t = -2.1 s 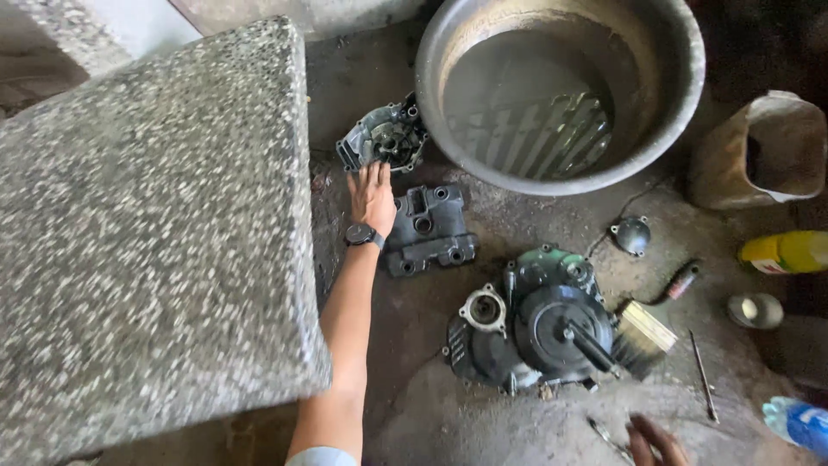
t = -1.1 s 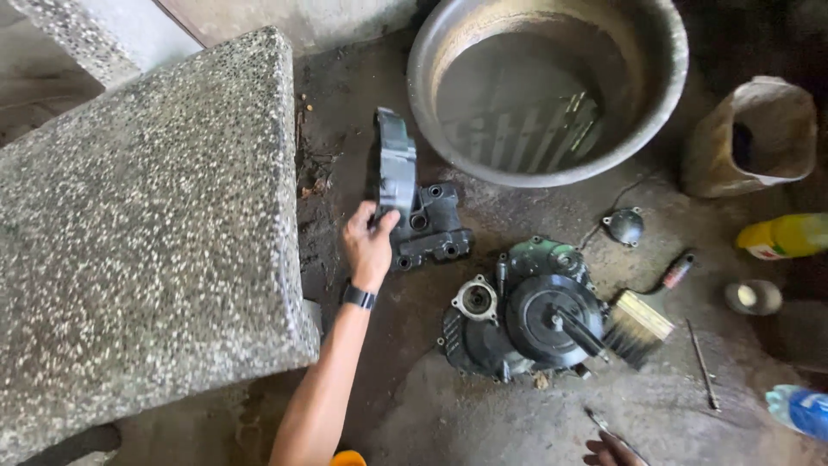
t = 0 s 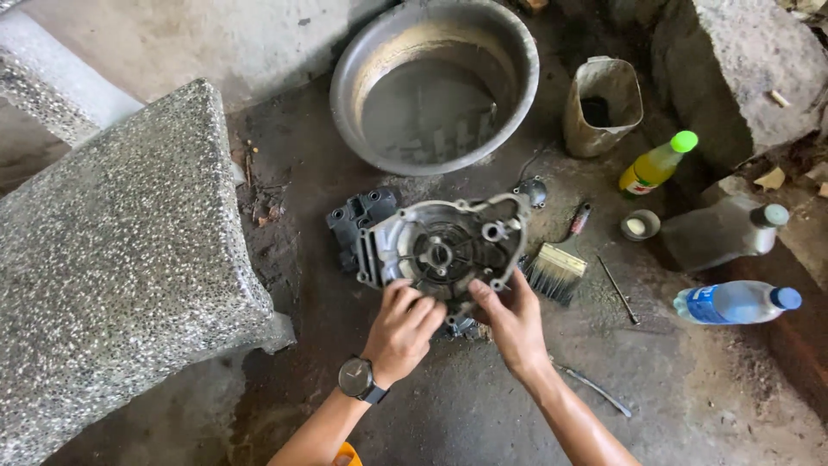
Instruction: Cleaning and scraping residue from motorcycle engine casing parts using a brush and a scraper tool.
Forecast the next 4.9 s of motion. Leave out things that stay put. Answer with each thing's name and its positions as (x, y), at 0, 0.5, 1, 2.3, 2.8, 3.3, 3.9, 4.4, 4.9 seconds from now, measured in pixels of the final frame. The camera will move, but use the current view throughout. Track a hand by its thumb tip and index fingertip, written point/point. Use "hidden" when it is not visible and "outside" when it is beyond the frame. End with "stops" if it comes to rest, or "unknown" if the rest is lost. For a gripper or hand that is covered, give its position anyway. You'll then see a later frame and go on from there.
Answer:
small engine side cover with silver interior: (442, 255) (490, 268) (467, 273) (508, 402) (501, 389) stops
large black clutch cover: (463, 324) (463, 324) (463, 324) (463, 324) (440, 258) (432, 257) (335, 215) (348, 207) (349, 231)
left hand: (432, 316)/(441, 307) (423, 303)/(385, 254) (420, 282)/(424, 242) (399, 292)/(386, 287) (404, 290)/(393, 285) (417, 281)/(410, 283) (323, 258)/(296, 269) (325, 245)/(325, 244) (346, 285)/(320, 270)
right hand: (476, 288)/(486, 262) (523, 298)/(521, 282) (513, 292)/(508, 274) (546, 412)/(544, 419) (565, 359)/(567, 366) (520, 262)/(521, 256) (406, 209)/(407, 209) (406, 203)/(407, 202) (510, 274)/(519, 275)

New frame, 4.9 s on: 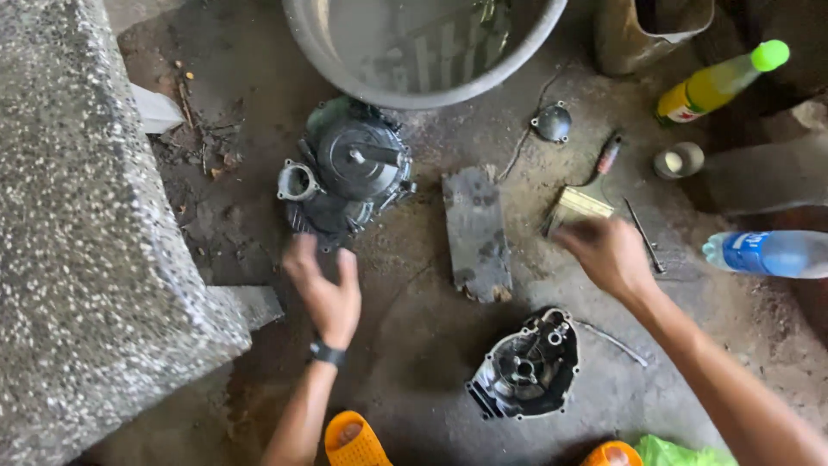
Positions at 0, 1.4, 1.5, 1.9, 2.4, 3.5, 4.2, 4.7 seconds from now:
small engine side cover with silver interior: (527, 368) (474, 260) (472, 258) (485, 259) (465, 264) (456, 246) (451, 245) (449, 243)
toothbrush: (613, 343) (613, 343) (613, 343) (610, 361) (718, 263) (604, 300) (593, 287) (606, 295)
left hand: (351, 254)/(317, 237) (442, 256)/(438, 247) (439, 251)/(435, 239) (465, 251)/(446, 220) (471, 234)/(455, 190) (431, 245)/(427, 221) (424, 245)/(422, 217) (421, 244)/(419, 218)
right hand: (556, 237)/(564, 234) (523, 263)/(529, 254) (542, 284)/(548, 270) (615, 372)/(621, 359) (665, 286)/(671, 271) (564, 332)/(565, 307) (535, 320)/(537, 299) (540, 325)/(544, 300)

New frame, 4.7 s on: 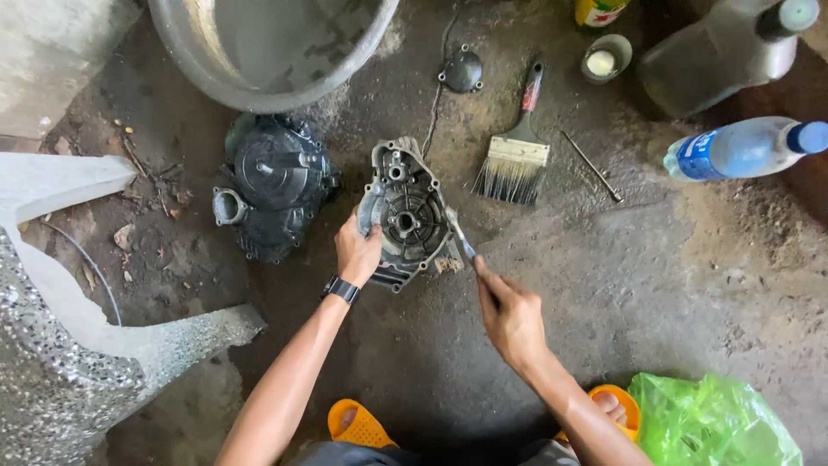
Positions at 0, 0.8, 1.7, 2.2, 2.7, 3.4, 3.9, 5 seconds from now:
small engine side cover with silver interior: (405, 217) (403, 218) (392, 224) (396, 220) (396, 223) (401, 227) (400, 226) (388, 233)
toothbrush: (466, 245) (462, 225) (473, 274) (466, 244) (480, 247) (463, 241) (465, 238) (463, 274)
left hand: (375, 226)/(368, 202) (374, 225)/(365, 201) (369, 231)/(363, 210) (377, 235)/(369, 226) (385, 243)/(374, 235) (375, 221)/(352, 207) (375, 221)/(354, 209) (367, 224)/(350, 213)
right hand: (480, 280)/(477, 255) (472, 246)/(468, 234) (481, 302)/(478, 278) (481, 287)/(480, 255) (480, 286)/(487, 251) (468, 269)/(470, 243) (469, 264)/(471, 240) (471, 296)/(467, 271)

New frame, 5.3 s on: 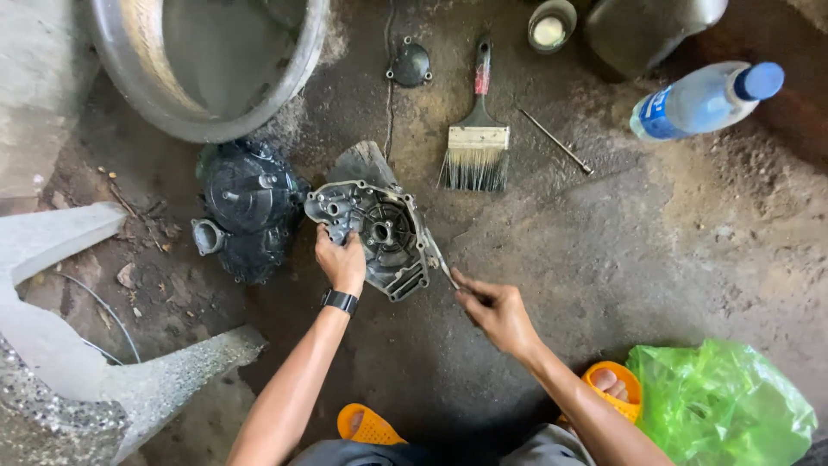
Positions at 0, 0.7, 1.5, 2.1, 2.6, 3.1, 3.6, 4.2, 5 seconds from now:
small engine side cover with silver interior: (375, 236) (378, 218) (379, 242) (350, 235) (345, 244) (338, 245) (361, 249) (359, 252) (356, 254)
toothbrush: (444, 267) (542, 160) (583, 31) (448, 171) (373, 217) (395, 225) (376, 244) (379, 254) (408, 231)
left hand: (354, 229)/(335, 220) (444, 250)/(416, 233) (358, 271)/(356, 251) (333, 257)/(327, 231) (329, 254)/(323, 228) (321, 264)/(314, 236) (345, 280)/(330, 255) (337, 276)/(324, 250) (336, 281)/(326, 258)
right hand: (455, 289)/(450, 264) (544, 205)/(551, 174) (608, 34)/(614, 40) (493, 204)/(472, 178) (414, 224)/(392, 216) (431, 249)/(419, 233) (411, 282)/(396, 262) (417, 290)/(400, 267) (440, 262)/(428, 245)

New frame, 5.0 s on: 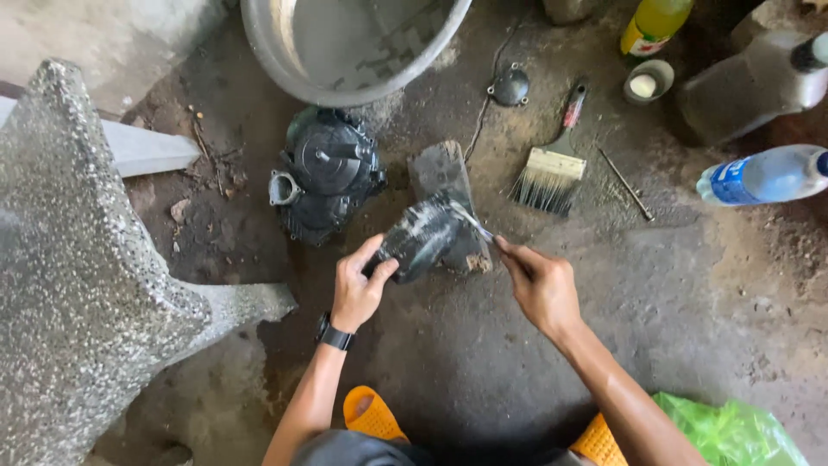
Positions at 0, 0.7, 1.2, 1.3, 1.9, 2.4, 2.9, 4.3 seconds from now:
toothbrush: (480, 228) (457, 242) (456, 241) (448, 227) (440, 216) (438, 218) (437, 228) (460, 233)
right hand: (503, 262)/(496, 244) (477, 265)/(472, 257) (478, 273)/(472, 251) (472, 266)/(466, 244) (479, 240)/(460, 223) (482, 242)/(463, 224) (457, 270)/(452, 248) (477, 274)/(470, 255)

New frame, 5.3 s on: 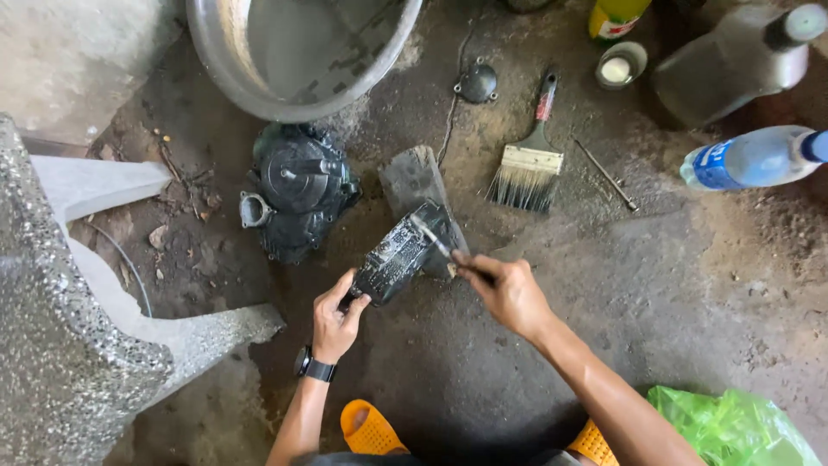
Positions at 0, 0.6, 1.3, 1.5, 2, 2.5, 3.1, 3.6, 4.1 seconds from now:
small engine side cover with silver interior: (399, 255) (398, 252) (395, 249) (391, 249) (392, 253) (394, 251) (428, 240) (412, 239) (413, 239)
toothbrush: (439, 243) (446, 236) (458, 226) (446, 213) (441, 214) (448, 245) (482, 242) (439, 244) (416, 261)
left hand: (366, 296)/(355, 270) (366, 296)/(354, 270) (361, 295)/(350, 270) (360, 295)/(349, 270) (361, 296)/(350, 269) (364, 295)/(354, 269) (397, 267)/(388, 241) (403, 255)/(391, 237) (402, 254)/(390, 236)
right hand: (467, 268)/(459, 253) (469, 264)/(460, 246) (475, 247)/(472, 230) (471, 240)/(464, 222) (466, 243)/(460, 228) (458, 280)/(459, 263) (501, 281)/(500, 262) (466, 297)/(454, 277) (444, 296)/(432, 272)

